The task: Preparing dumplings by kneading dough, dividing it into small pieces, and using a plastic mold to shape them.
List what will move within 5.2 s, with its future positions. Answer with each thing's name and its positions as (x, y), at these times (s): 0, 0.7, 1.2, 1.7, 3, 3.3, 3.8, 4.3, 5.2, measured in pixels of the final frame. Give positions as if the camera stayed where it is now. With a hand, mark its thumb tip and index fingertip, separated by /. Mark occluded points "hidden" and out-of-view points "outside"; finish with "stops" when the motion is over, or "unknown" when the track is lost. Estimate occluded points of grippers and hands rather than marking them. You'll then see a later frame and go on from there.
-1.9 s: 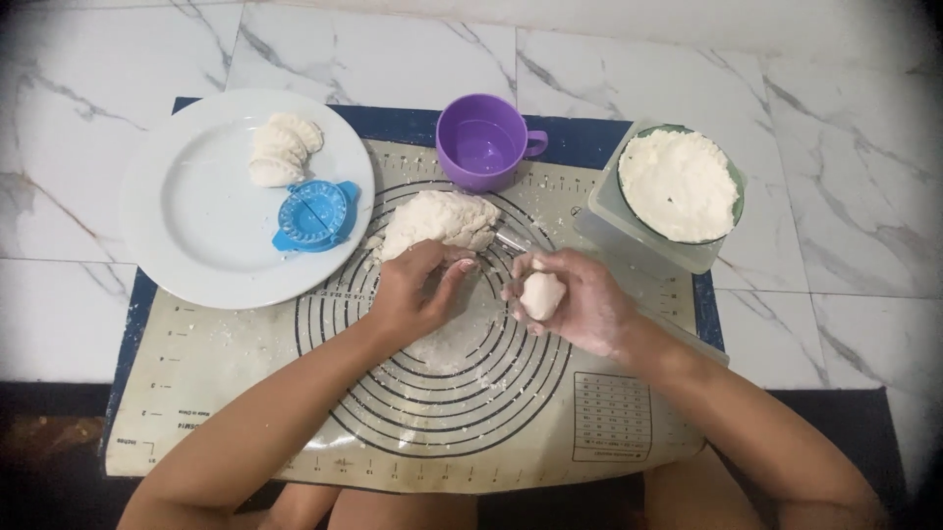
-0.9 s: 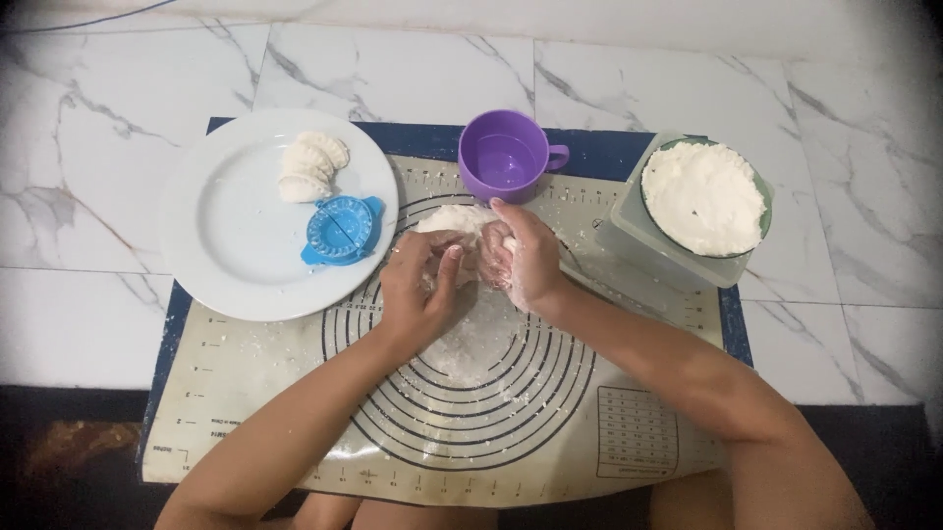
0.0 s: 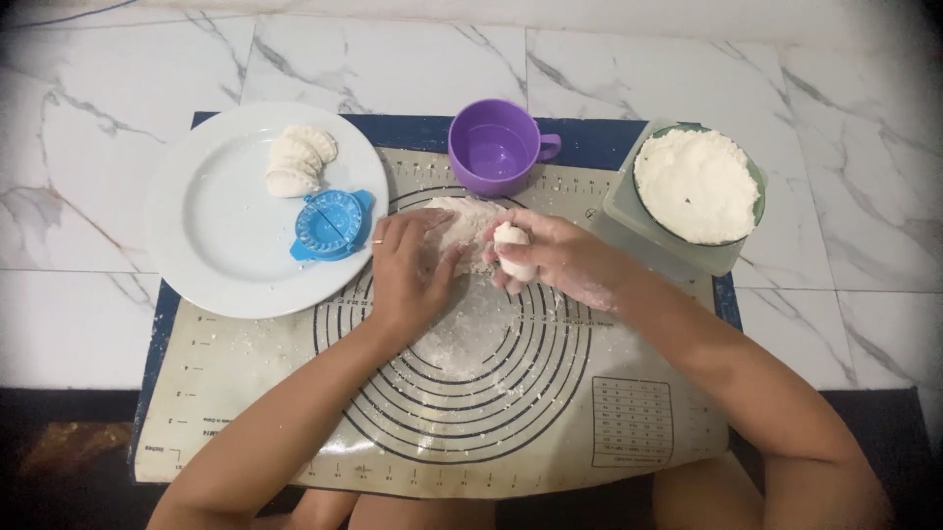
small white dough piece: (514, 252) (566, 250) hidden hidden hidden hidden hidden (533, 310) (518, 316)
left hand: (468, 245)/(449, 224) (482, 269)/(467, 249) (495, 280)/(486, 255) (496, 259)/(491, 252) (455, 241)/(448, 231) (480, 296)/(443, 196) (471, 259)/(440, 186) (479, 305)/(465, 205) (514, 343)/(506, 289)
right hand: (500, 243)/(485, 237) (568, 174)/(556, 240) (571, 189)/(568, 263) (559, 180)/(558, 255) (546, 193)/(558, 261) (553, 206)/(566, 268) (521, 240)/(543, 292) (501, 294)/(508, 307) (531, 334)/(523, 293)

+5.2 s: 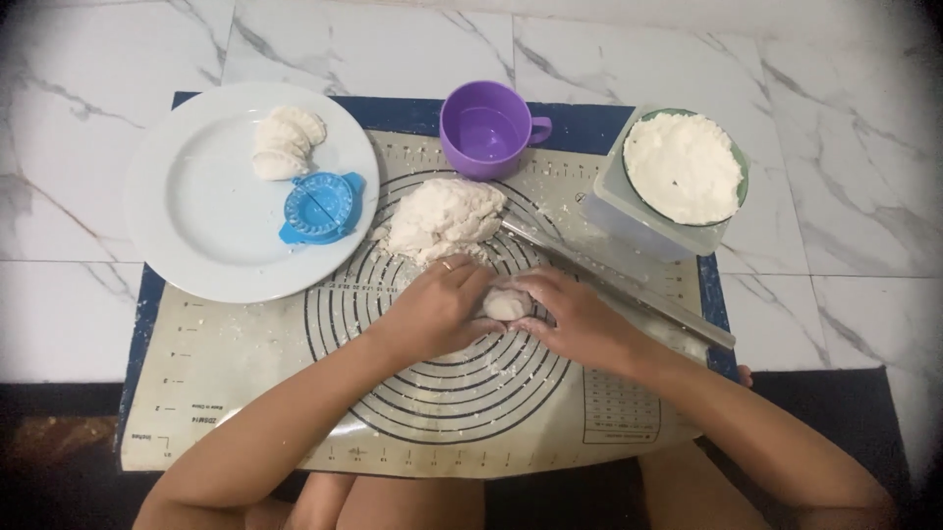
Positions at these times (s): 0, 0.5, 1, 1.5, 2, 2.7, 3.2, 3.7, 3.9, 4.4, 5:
small white dough piece: (507, 305) (513, 298) (505, 288) (510, 286) (531, 287) (519, 280) (496, 306) (500, 310) (501, 307) (506, 303) (512, 309)
small white dough lump: hidden hidden hidden hidden (498, 282) (437, 209) (444, 278) hidden hidden hidden (429, 280)
left hand: (503, 331)/(495, 278) (510, 308)/(501, 291) (505, 297)/(489, 271) (518, 306)/(511, 269) (508, 298)/(509, 271) (451, 224)/(430, 191) (448, 296)/(458, 269) (498, 322)/(490, 296) (496, 317)/(489, 300) (498, 305)/(487, 297) (504, 325)/(505, 295)
right hand: (519, 323)/(512, 283) (521, 310)/(514, 282) (515, 311)/(506, 269) (529, 307)/(527, 273) (535, 304)/(535, 274) (527, 293)/(520, 264) (508, 321)/(495, 299) (509, 321)/(502, 299) (506, 315)/(500, 296) (517, 308)/(507, 292) (521, 320)/(519, 293)

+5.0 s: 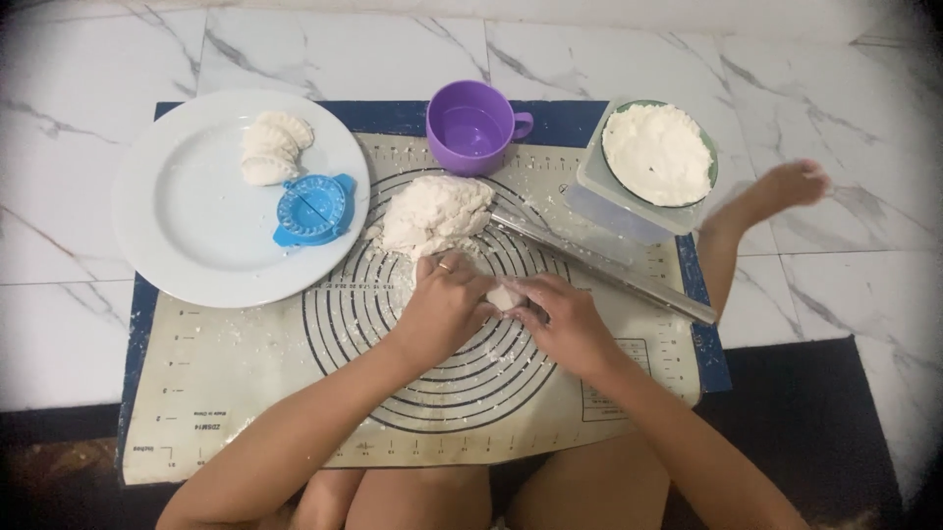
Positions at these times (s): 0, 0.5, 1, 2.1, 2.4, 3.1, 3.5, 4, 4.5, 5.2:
left hand: (496, 313)/(495, 284) (503, 297)/(495, 288) (502, 307)/(504, 295) (508, 302)/(500, 269) (509, 312)/(499, 274) (514, 305)/(509, 291) (502, 303)/(513, 282) (498, 317)/(503, 249) (442, 275)/(395, 223) (496, 275)/(478, 214)
right hand: (513, 307)/(509, 281) (512, 298)/(512, 281) (521, 326)/(520, 298) (519, 300)/(506, 282) (531, 320)/(512, 299) (524, 305)/(523, 291) (528, 312)/(528, 283) (519, 312)/(507, 285) (428, 260)/(456, 181) (592, 285)/(607, 249)

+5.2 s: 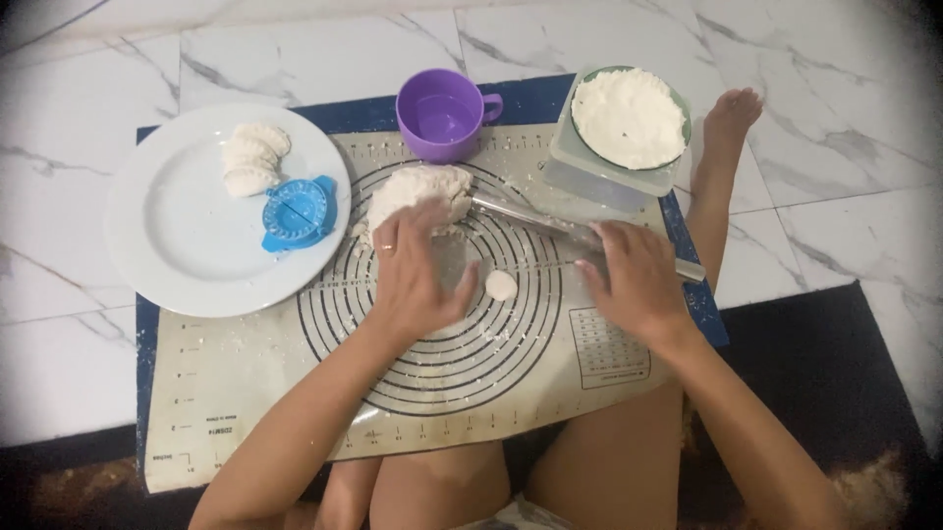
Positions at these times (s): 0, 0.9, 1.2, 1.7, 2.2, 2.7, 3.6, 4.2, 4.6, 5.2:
steel rolling pin: (588, 237) (526, 288) (523, 275) (521, 274) (520, 276) (520, 275) (511, 278) (509, 274) (514, 285) (515, 259)
left hand: (480, 262)/(454, 203) (497, 273)/(463, 204) (495, 246)/(453, 180) (497, 239)/(445, 174) (502, 252)/(451, 178) (499, 257)/(454, 182) (496, 253)/(448, 181) (497, 248)/(447, 178) (504, 262)/(452, 191) (504, 238)/(449, 164)
right hand: (581, 263)/(593, 226) (543, 297)/(535, 268) (530, 259)/(536, 207) (523, 253)/(531, 198) (519, 258)/(529, 206) (509, 267)/(528, 204) (515, 253)/(530, 207) (514, 249)/(529, 207) (524, 261)/(533, 222) (524, 232)/(530, 192)

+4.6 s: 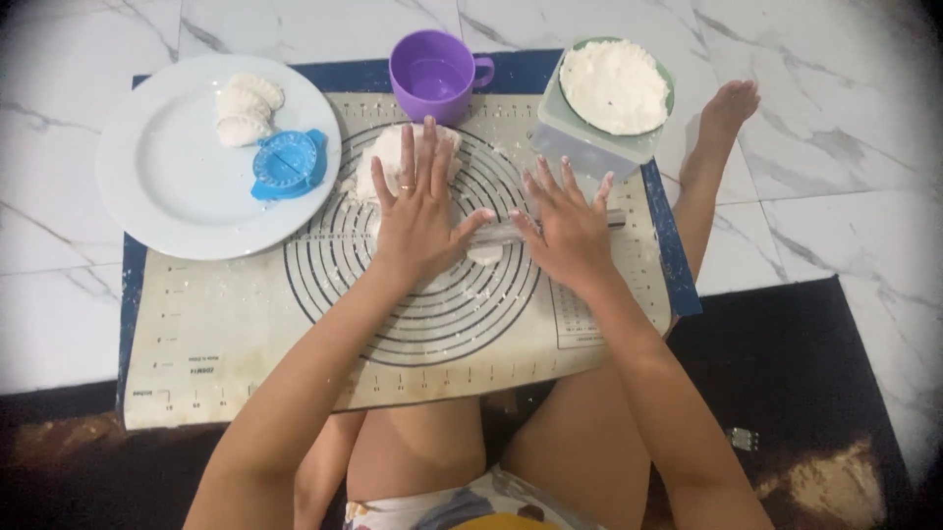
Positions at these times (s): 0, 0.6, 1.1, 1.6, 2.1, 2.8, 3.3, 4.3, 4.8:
steel rolling pin: (502, 231) (504, 204) (507, 216) (517, 221) (519, 222) (513, 217) (516, 219) (566, 190) (566, 193)
left hand: (493, 206)/(445, 137) (494, 182)/(443, 110) (492, 204)/(447, 133) (494, 225)/(450, 163) (494, 224)/(452, 163) (497, 225)/(449, 155) (496, 228)/(452, 163) (496, 273)/(470, 163) (497, 262)/(465, 213)
right hand: (513, 210)/(524, 174) (515, 181)/(522, 146) (515, 200)/(523, 159) (523, 231)/(524, 179) (526, 232)/(525, 179) (521, 224)/(517, 176) (525, 234)/(526, 176) (580, 217)/(597, 191) (572, 208)/(593, 180)

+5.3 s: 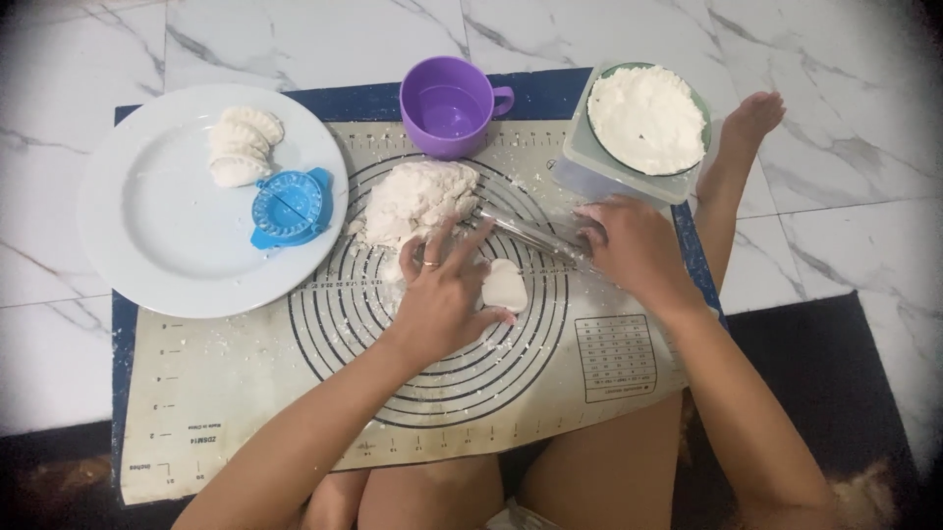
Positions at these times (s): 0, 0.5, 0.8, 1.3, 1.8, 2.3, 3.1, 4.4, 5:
small white dough piece: (504, 289) (502, 292) (505, 289) (505, 291) (488, 289) (507, 302) (499, 321) stops
steel rolling pin: (591, 264) (591, 264) (591, 264) (591, 264) (591, 264) (595, 261) (546, 314) (537, 302) (539, 301)
clear plastic scraper: (578, 233) (556, 272) (557, 286) (551, 293) (580, 249) (636, 264) stops
left hand: (516, 320)/(485, 271) (524, 324)/(499, 263) (532, 330)/(492, 243) (521, 321)/(502, 261) (504, 298)/(497, 286) (509, 295)/(496, 284) (504, 292)/(459, 215) (509, 277)/(451, 201) (508, 293)/(454, 213)
right hand: (587, 232)/(580, 211) (598, 298)/(596, 283) (589, 300)/(585, 287) (581, 300)/(573, 296) (625, 258)/(622, 258) (588, 287)/(601, 246) (540, 309)/(538, 248) (526, 271)/(529, 218) (527, 277)/(531, 227)

